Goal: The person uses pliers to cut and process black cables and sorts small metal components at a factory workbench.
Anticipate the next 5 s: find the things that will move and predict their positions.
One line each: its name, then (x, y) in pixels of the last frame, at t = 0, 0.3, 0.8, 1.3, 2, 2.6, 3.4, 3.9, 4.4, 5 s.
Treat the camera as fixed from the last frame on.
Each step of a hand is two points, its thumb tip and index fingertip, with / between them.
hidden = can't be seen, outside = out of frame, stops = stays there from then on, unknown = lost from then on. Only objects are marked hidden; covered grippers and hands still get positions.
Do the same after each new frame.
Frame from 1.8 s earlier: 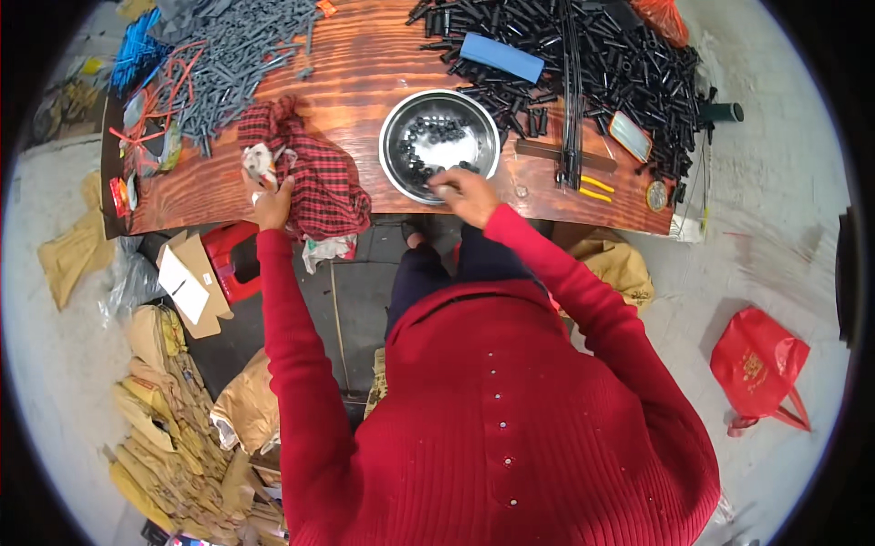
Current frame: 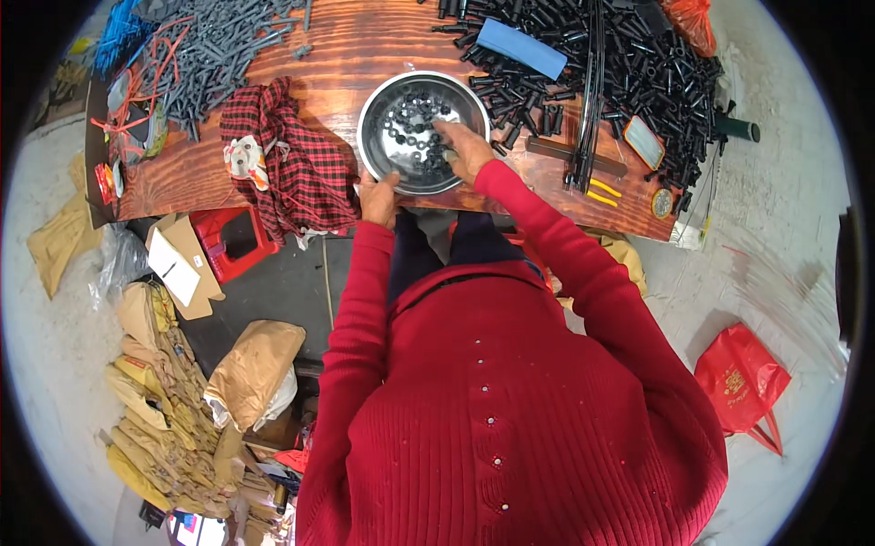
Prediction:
stainless steel bowl: (422, 132) (425, 128) (413, 120) (414, 117) (324, 92) (326, 71) (352, 63) (364, 62) (362, 73) (358, 45)
bunch of small black rings: (420, 130) (422, 127) (410, 120) (403, 113) (332, 89) (335, 73) (358, 56) (361, 63) (349, 68) (349, 68)
left hand: (397, 172)/(386, 151) (395, 171)/(382, 146) (386, 167)/(369, 144) (387, 165)/(373, 141) (316, 146)/(294, 129) (312, 127)/(280, 113) (331, 108)/(308, 98) (399, 114)/(333, 113) (406, 113)/(331, 112) (398, 112)/(325, 109)
right hand: (454, 152)/(441, 123) (459, 132)/(447, 115) (459, 140)/(444, 130) (421, 140)/(409, 120) (408, 89)/(403, 71) (459, 91)/(455, 79) (401, 54)/(398, 56) (416, 62)/(411, 58) (413, 65)/(409, 54) (409, 46)/(408, 45)

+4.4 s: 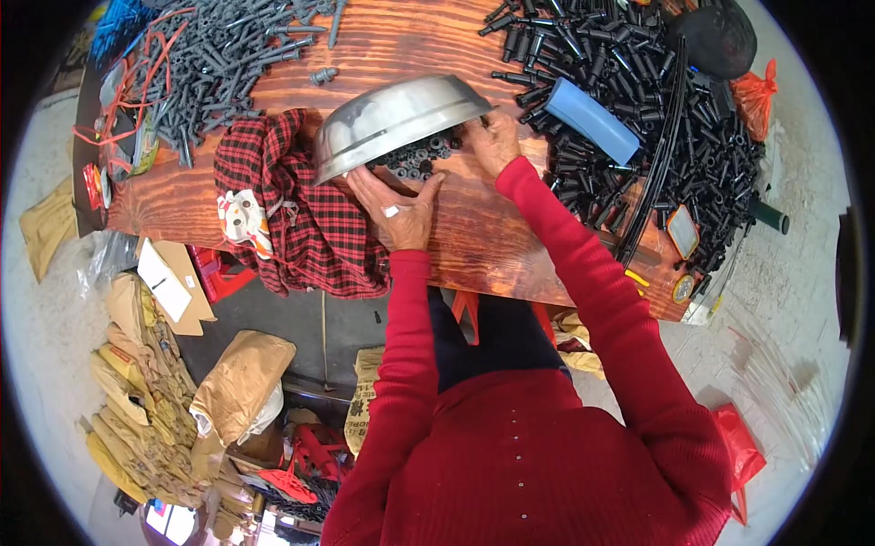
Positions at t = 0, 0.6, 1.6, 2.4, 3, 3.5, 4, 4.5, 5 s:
stainless steel bowl: (401, 120) (400, 78) (413, 28) stops
left hand: (446, 175)/(355, 162) (438, 175)/(349, 158) (374, 194)/(350, 168) (380, 195)/(362, 173) (386, 184)/(346, 162) (381, 178)/(330, 153) (382, 185)/(336, 161) (383, 186)/(347, 161) (386, 184)/(357, 164)
right hand: (464, 115)/(459, 98) (461, 88)/(459, 84) (473, 102)/(466, 110) (407, 202)/(400, 184) (426, 70)/(431, 53) (372, 152)/(357, 139) (363, 146)/(359, 125) (387, 114)/(371, 104) (390, 148)/(378, 142)

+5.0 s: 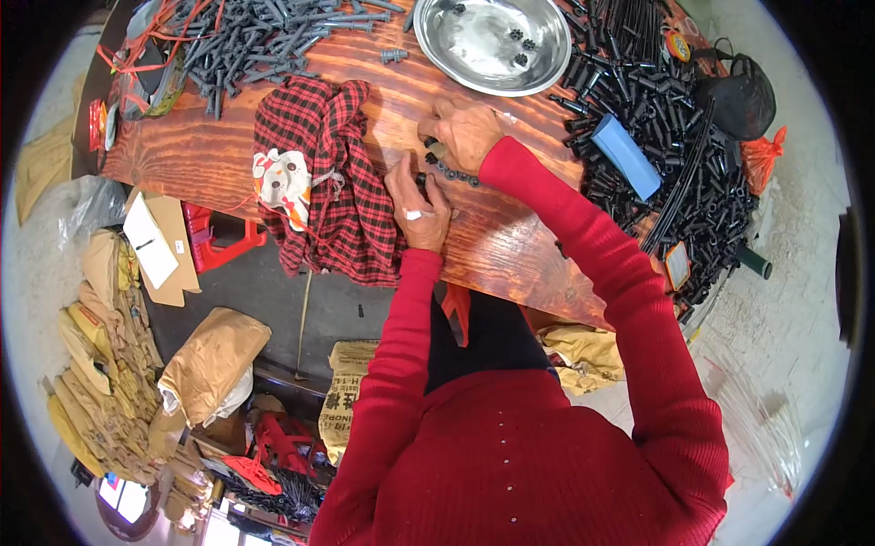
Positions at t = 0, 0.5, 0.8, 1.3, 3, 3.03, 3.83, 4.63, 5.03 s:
right hand: (441, 143)/(430, 135) (500, 59)/(495, 43) (468, 125)/(453, 109) (469, 132)/(453, 122) (525, 76)/(519, 69) (523, 86)/(516, 77) (505, 145)/(482, 132) (532, 128)/(527, 112) (514, 172)/(505, 147)

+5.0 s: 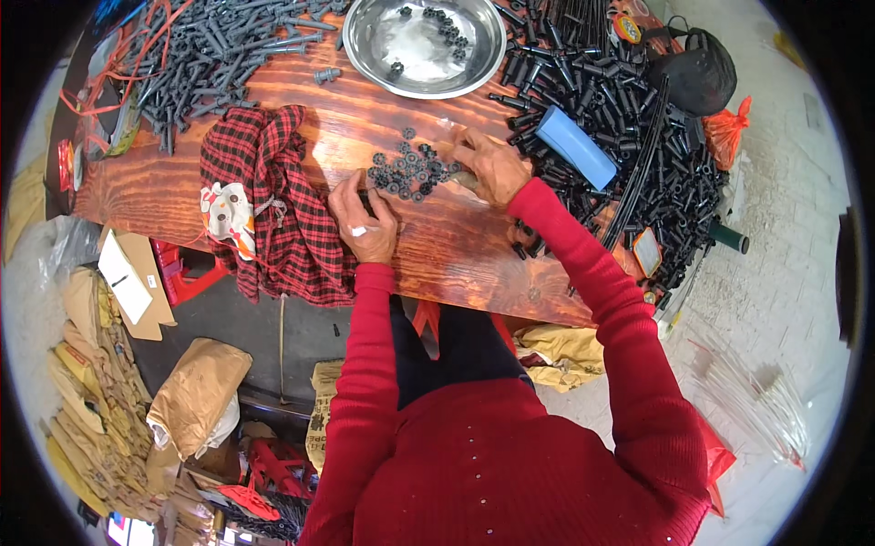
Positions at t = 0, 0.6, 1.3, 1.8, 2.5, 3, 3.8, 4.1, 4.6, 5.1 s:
right hand: (459, 177)/(446, 154) (462, 151)/(454, 132) (455, 172)/(456, 160) (472, 95)/(473, 74) (437, 167)/(439, 147) (446, 97)/(451, 78) (460, 81)/(453, 59) (445, 201)/(427, 173) (444, 184)/(439, 170) (455, 131)/(448, 116)

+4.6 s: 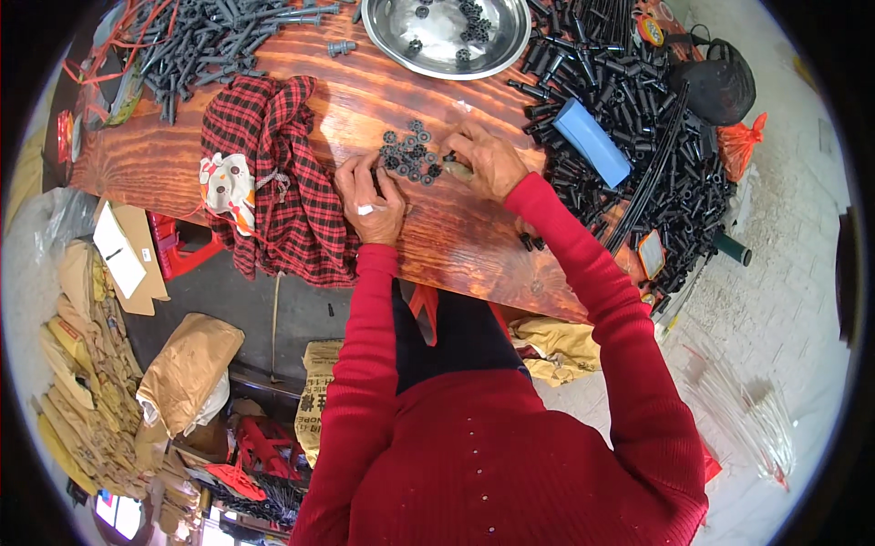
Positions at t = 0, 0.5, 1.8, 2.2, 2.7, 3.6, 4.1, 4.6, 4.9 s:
right hand: (454, 168)/(450, 153) (471, 115)/(466, 99) (431, 143)/(422, 126) (450, 101)/(443, 86) (492, 122)/(484, 109) (497, 108)/(498, 97) (452, 105)/(453, 93) (428, 163)/(411, 141) (428, 158)/(418, 142)

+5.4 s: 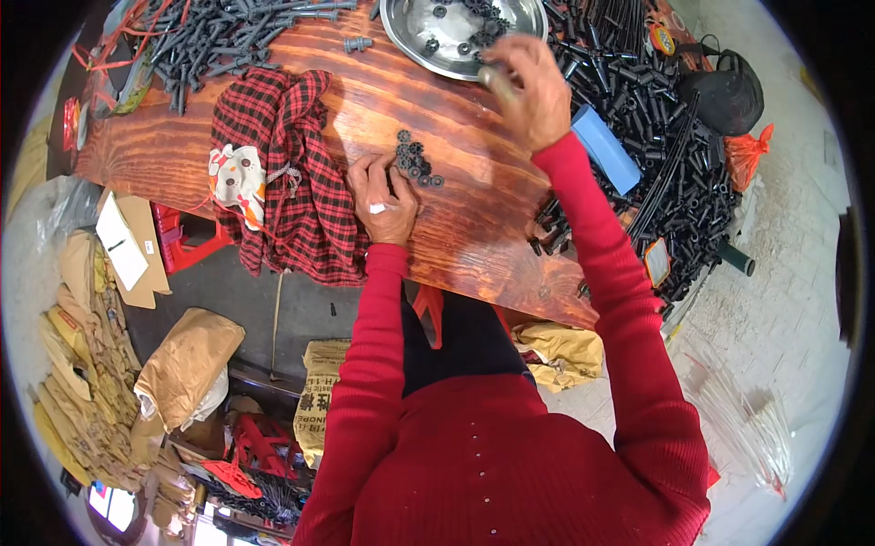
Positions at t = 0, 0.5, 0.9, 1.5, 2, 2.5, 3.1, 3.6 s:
right hand: (487, 81)/(485, 64) (430, 195)/(428, 180) (425, 188)/(426, 173) (446, 134)/(442, 114) (428, 169)/(427, 154) (446, 112)/(443, 102) (446, 101)/(441, 83) (402, 170)/(396, 154)

